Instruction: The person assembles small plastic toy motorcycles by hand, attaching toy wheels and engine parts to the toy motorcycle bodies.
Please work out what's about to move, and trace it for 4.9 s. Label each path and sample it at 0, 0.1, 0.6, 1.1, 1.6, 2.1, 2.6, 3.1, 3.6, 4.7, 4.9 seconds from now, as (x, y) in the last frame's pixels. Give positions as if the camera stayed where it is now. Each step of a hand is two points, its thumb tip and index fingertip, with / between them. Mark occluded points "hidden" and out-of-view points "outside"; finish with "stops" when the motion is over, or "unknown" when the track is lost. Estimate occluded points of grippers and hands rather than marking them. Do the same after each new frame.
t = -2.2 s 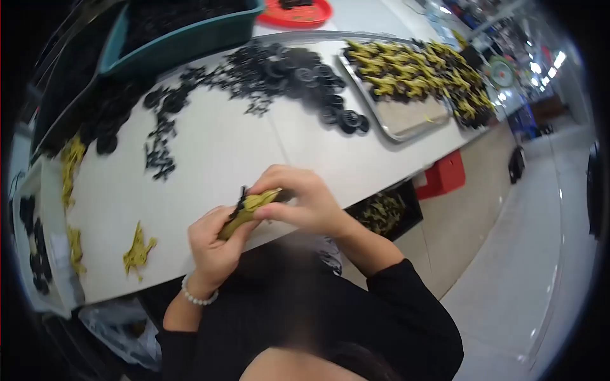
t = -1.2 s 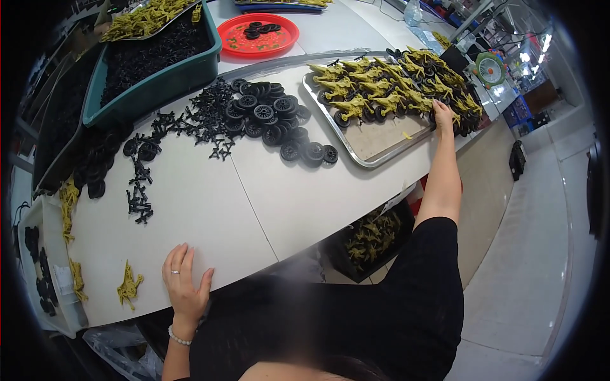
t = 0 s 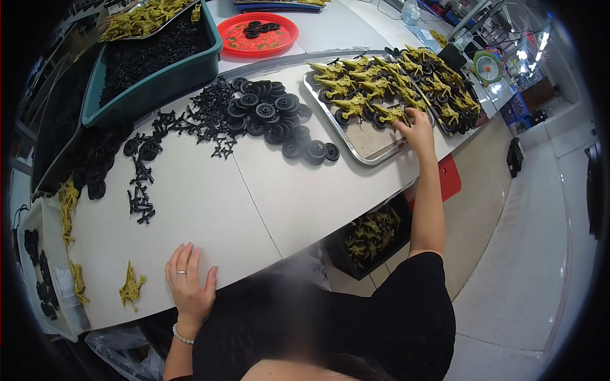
yellow toy motorcycle with black wheels: (393, 114) (397, 113) (398, 100) (385, 109) stops
yellow toy motorcycle body: (131, 288) (131, 288) (131, 288) (131, 288) (113, 271) (89, 268) stops
yellow motorcycle body half, left side: hidden hidden hidden hidden hidden (70, 200) (155, 229) (190, 227) (220, 234) stops
yellow motorcycle body half, right side: hidden hidden hidden hidden hidden (69, 200) (149, 227) (180, 232) (121, 262) (132, 265) (132, 265)
left hand: (211, 269)/(196, 250) (213, 268)/(198, 249) (214, 269)/(200, 250) (225, 270)/(210, 256) (125, 269)/(105, 259) (75, 195)/(71, 191) (141, 253)/(151, 247) (192, 253)/(192, 252) (133, 282)/(135, 285) (224, 255)/(206, 228) (222, 256)/(204, 234)
right hand: (400, 121)/(410, 111) (398, 124)/(407, 111) (402, 109)/(408, 96) (388, 112)/(391, 94) (200, 198)/(187, 189) (233, 216)/(221, 206) (192, 240)/(170, 197) (201, 264)/(206, 253) (238, 249)/(241, 248) (243, 157)/(250, 150) (239, 166)/(244, 159)

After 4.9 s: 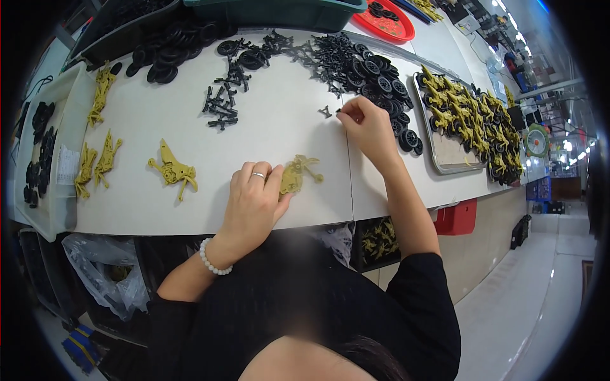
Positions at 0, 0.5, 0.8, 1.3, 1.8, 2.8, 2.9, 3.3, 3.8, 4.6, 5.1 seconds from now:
small black kickstand: (339, 111) (305, 187) (304, 188) (304, 195) (301, 202) stops
black toy handlebar: hidden hidden hidden hidden (221, 123) (312, 161) (312, 161) (311, 166) (312, 162) stops
black spoked toy wheel: hidden hidden hidden hidden hidden hidden hidden hidden (388, 112) (332, 189) (326, 199)
black spoked toy wheel: hidden hidden hidden hidden hidden hidden hidden hidden hidden (164, 52) (272, 201)
left hand: (284, 197)/(279, 167) (290, 197)/(283, 173) (294, 198)/(285, 173) (289, 194)/(284, 166) (291, 197)/(289, 166) (289, 199)/(291, 174) (288, 199)/(291, 174) (289, 200)/(293, 173) (278, 195)/(278, 158) (170, 57)/(160, 46) (268, 216)/(272, 186)
right hand: (337, 118)/(342, 114) (315, 194)/(308, 185) (316, 200)/(308, 188) (315, 198)/(310, 180) (231, 128)/(231, 116) (318, 166)/(311, 161) (317, 167)/(310, 162) (315, 171)/(311, 166) (373, 119)/(381, 103) (334, 201)/(331, 164) (329, 212)/(322, 188)

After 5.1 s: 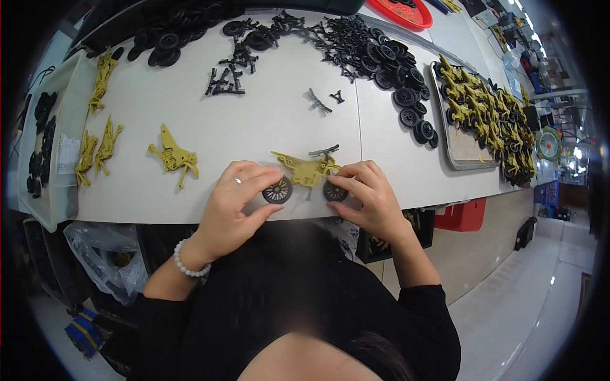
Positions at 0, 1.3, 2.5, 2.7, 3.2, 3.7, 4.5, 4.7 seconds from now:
yellow motorcycle body half, right side: (175, 157) (178, 156) (301, 169) (311, 171) (308, 169) (307, 165) (309, 176) (310, 176)
black toy handlebar: (324, 151) (324, 151) (324, 151) (324, 151) (324, 151) (324, 151) (328, 160) (333, 166)
black spoked toy wheel: (335, 190) (338, 185) (336, 184) (335, 186) (334, 184) (332, 185) (344, 177) (348, 179)
left hand: (273, 205)/(278, 174) (201, 178)/(179, 146) (274, 188)/(275, 161) (290, 191)/(293, 166) (286, 187)/(290, 162) (285, 183)/(288, 160) (298, 181)/(294, 160) (298, 182)/(297, 165)
right hand: (337, 203)/(331, 178) (347, 194)/(346, 165) (332, 188)/(335, 149) (334, 186)/(335, 151) (330, 188)/(330, 154) (326, 178)/(339, 153) (321, 183)/(331, 157) (323, 185)/(324, 159)

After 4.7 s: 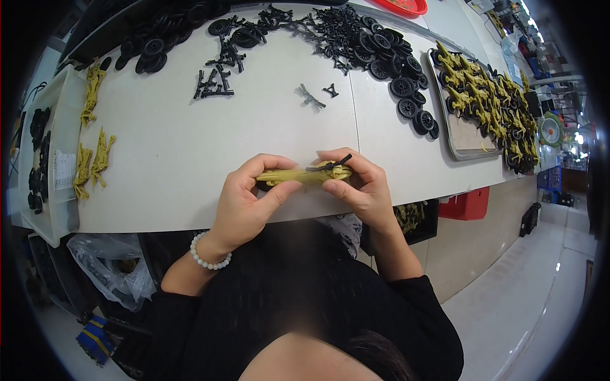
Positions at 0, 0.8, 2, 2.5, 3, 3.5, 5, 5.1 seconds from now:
yellow motorcycle body half, left side: (305, 172) (306, 169) (318, 167) (467, 122) (460, 115) (469, 120) stops
yellow motorcycle body half, right side: (305, 178) (310, 175) (323, 174) (466, 124) (459, 118) (469, 123) stops
black toy handlebar: (330, 165) (306, 143) (323, 139) hidden hidden hidden hidden hidden
black spoked toy wheel: (346, 177) (345, 173) (344, 168) (470, 142) hidden hidden hidden hidden
black spoked toy wheel: (270, 185) (276, 198) (283, 190) (447, 120) hidden hidden hidden hidden
left hand: (295, 183)/(292, 165) (292, 183)/(295, 170) (289, 174)/(294, 158) (313, 185)/(301, 132) (288, 184)/(289, 158) (107, 161)/(88, 151) (275, 174)/(288, 137) (272, 169)/(290, 133)
right hand: (320, 184)/(320, 156) (326, 169)/(315, 156) (326, 159)/(325, 146) (477, 127)/(473, 120) (473, 110)/(474, 108) (393, 130)/(392, 115) (277, 184)/(268, 168) (279, 178)/(274, 164)

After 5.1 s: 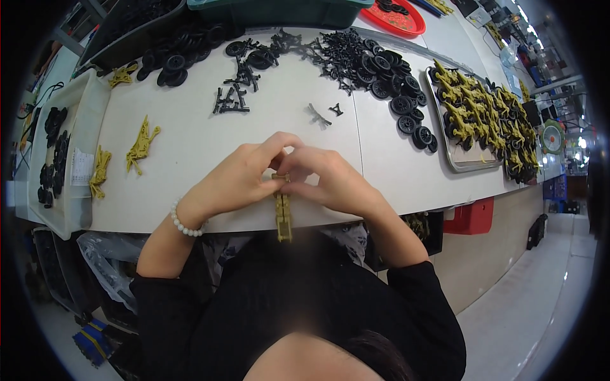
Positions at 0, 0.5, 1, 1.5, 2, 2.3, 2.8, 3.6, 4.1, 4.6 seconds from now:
yellow motorcycle body half, left side: (287, 206) (322, 190) (321, 193) (319, 191) (322, 185) (324, 182) (326, 187) (330, 185) stops
yellow motorcycle body half, right side: (279, 206) (240, 183) (272, 152) stops
small black kickstand: (336, 110) (336, 110) (336, 110) (337, 106) (358, 122) (368, 163) (342, 191) (344, 192) (345, 191) (339, 191)
left hand: (282, 180)/(298, 147) (261, 153)/(272, 130) (274, 179)/(272, 152) (311, 213)/(314, 180) (307, 203)/(313, 178) (313, 203)/(315, 177) (319, 202)/(321, 179) (326, 202)/(324, 180) (327, 200)/(324, 181) (322, 199)/(321, 180)
right hand: (288, 188)/(284, 175) (335, 166)/(341, 162) (356, 172)/(365, 170) (339, 110)/(337, 98) (365, 126)/(356, 116) (374, 165)/(367, 158) (345, 197)/(347, 191) (348, 198)/(349, 187) (352, 196)/(352, 185) (343, 204)/(340, 192)

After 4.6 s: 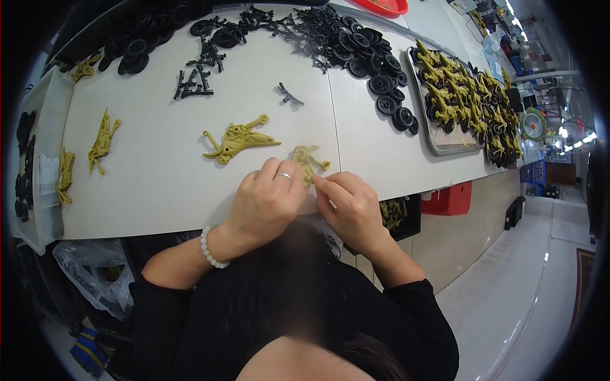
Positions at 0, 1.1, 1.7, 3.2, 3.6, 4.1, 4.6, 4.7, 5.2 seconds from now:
yellow motorcycle body half, left side: (303, 169) (277, 179) stops
small black kickstand: (315, 179) (285, 199) stops
black toy handlebar: hidden (318, 135) (300, 148) (284, 151) stops
black spoked toy wheel: hidden hidden (403, 117) (408, 122) (396, 122) (399, 139) (384, 143) (367, 156) (315, 190)
black spoked toy wheel: hidden hidden hidden hidden (128, 65) (128, 56) (251, 198) (247, 196) (252, 199)
left hand: (296, 187)/(295, 167) (271, 196)/(271, 165) (271, 195)/(274, 167) (202, 154)/(194, 126) (135, 68)/(122, 61) (136, 63)/(132, 44) (256, 219)/(253, 184) stops
right hand: (319, 191)/(316, 179) (329, 133)/(317, 129) (309, 155)/(307, 148) (402, 124)/(415, 109) (395, 126)/(395, 116) (386, 148)/(401, 129) (380, 153)/(388, 133) (366, 166)/(374, 141) (318, 203)/(315, 174)

